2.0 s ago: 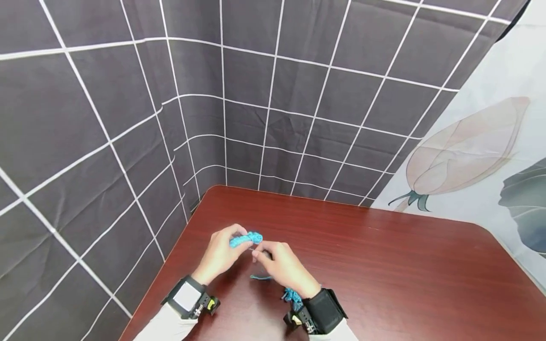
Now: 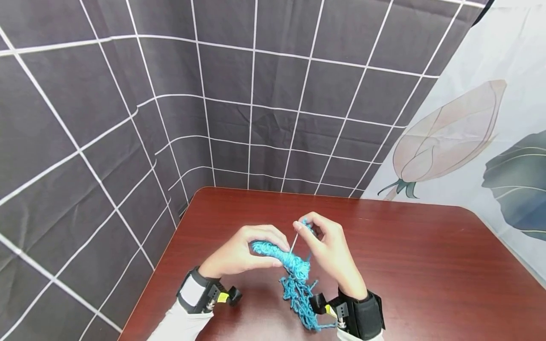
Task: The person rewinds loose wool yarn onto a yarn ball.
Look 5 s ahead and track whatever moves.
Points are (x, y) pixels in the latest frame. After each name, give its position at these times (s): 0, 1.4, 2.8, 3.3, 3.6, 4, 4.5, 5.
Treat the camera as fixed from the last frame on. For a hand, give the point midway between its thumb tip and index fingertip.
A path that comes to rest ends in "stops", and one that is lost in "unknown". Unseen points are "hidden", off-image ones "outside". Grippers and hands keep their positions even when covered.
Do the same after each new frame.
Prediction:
blue yarn ball: (282, 258) (278, 250) (275, 241) (279, 252) (270, 230) (264, 221) (276, 243) (272, 235)
left hand: (288, 259) (283, 250) (281, 242) (282, 251) (273, 231) (267, 221) (280, 243) (274, 235)
right hand: (299, 229) (300, 232) (291, 237) (293, 233) (280, 239) (273, 250) (297, 235) (287, 236)

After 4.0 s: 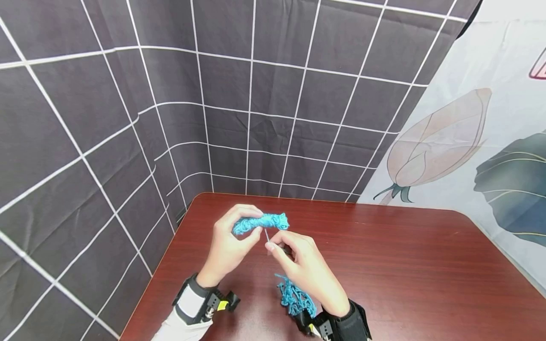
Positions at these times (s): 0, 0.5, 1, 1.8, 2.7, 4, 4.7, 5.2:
blue yarn ball: (262, 223) (274, 244) (270, 236) (269, 236) (264, 226) (273, 252) (263, 229) (266, 238)
left hand: (265, 223) (277, 244) (271, 236) (275, 237) (267, 229) (276, 253) (266, 231) (271, 240)
right hand: (271, 251) (294, 237) (285, 238) (290, 238) (275, 241) (288, 240) (267, 255) (278, 246)

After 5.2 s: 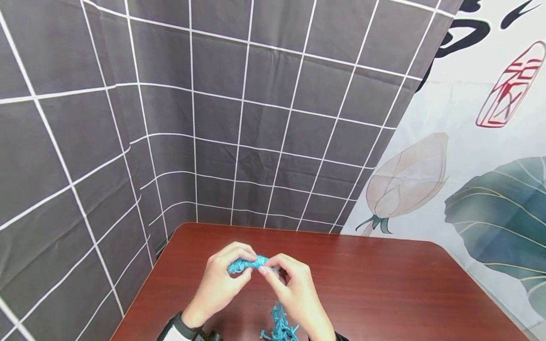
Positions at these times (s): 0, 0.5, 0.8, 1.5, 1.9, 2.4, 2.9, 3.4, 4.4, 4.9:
blue yarn ball: (253, 263) (266, 286) (260, 270) (249, 251) (265, 277) (265, 270) (252, 245) (262, 263) (252, 244) (254, 252)
left hand: (258, 266) (268, 287) (262, 271) (255, 252) (269, 277) (266, 271) (254, 248) (267, 265) (253, 248) (256, 253)
right hand: (265, 271) (277, 265) (269, 266) (261, 270) (279, 259) (277, 258) (258, 272) unknown

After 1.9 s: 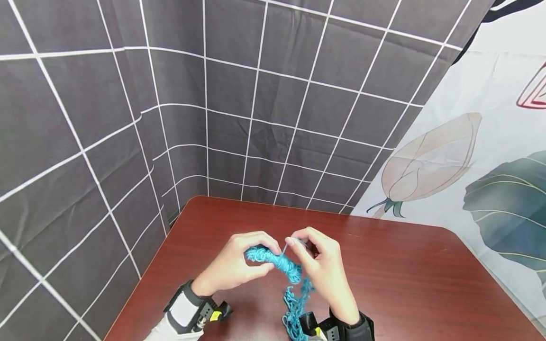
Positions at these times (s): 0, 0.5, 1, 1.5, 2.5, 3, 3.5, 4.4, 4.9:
blue yarn ball: (276, 260) (276, 255) (263, 228) (273, 247) (263, 227) (265, 235) (273, 254) (260, 228) (272, 250)
left hand: (280, 261) (277, 256) (265, 231) (277, 249) (264, 231) (266, 236) (272, 256) (261, 232) (271, 253)
right hand: (291, 244) (288, 242) (268, 255) unknown

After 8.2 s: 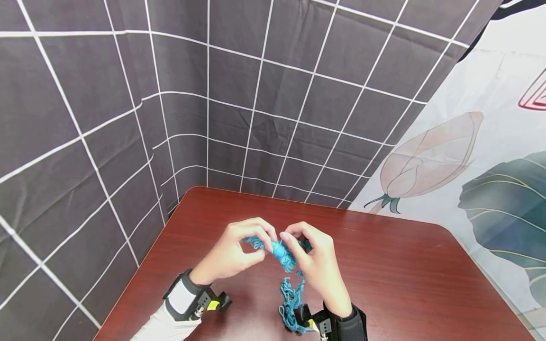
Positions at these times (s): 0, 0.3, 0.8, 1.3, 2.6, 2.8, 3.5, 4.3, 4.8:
blue yarn ball: (275, 249) (271, 238) (262, 219) (270, 237) (264, 225) (266, 229) (274, 246) (262, 222) (275, 250)
left hand: (271, 249) (269, 241) (263, 221) (271, 239) (265, 228) (267, 232) (271, 247) (263, 226) (274, 251)

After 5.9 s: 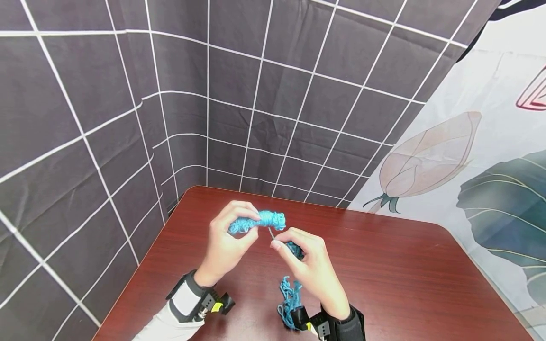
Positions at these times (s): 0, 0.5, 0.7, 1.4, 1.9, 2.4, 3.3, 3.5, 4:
blue yarn ball: (258, 221) (270, 245) (276, 253) (264, 220) (268, 234) (275, 249) (262, 219) (266, 228) (278, 256)
left hand: (261, 224) (272, 248) (273, 254) (265, 225) (272, 237) (274, 251) (264, 225) (268, 232) (277, 259)
right hand: (276, 246) (290, 238) (288, 240) (271, 244) (288, 235) (296, 233) (276, 241) (282, 240) (296, 235)

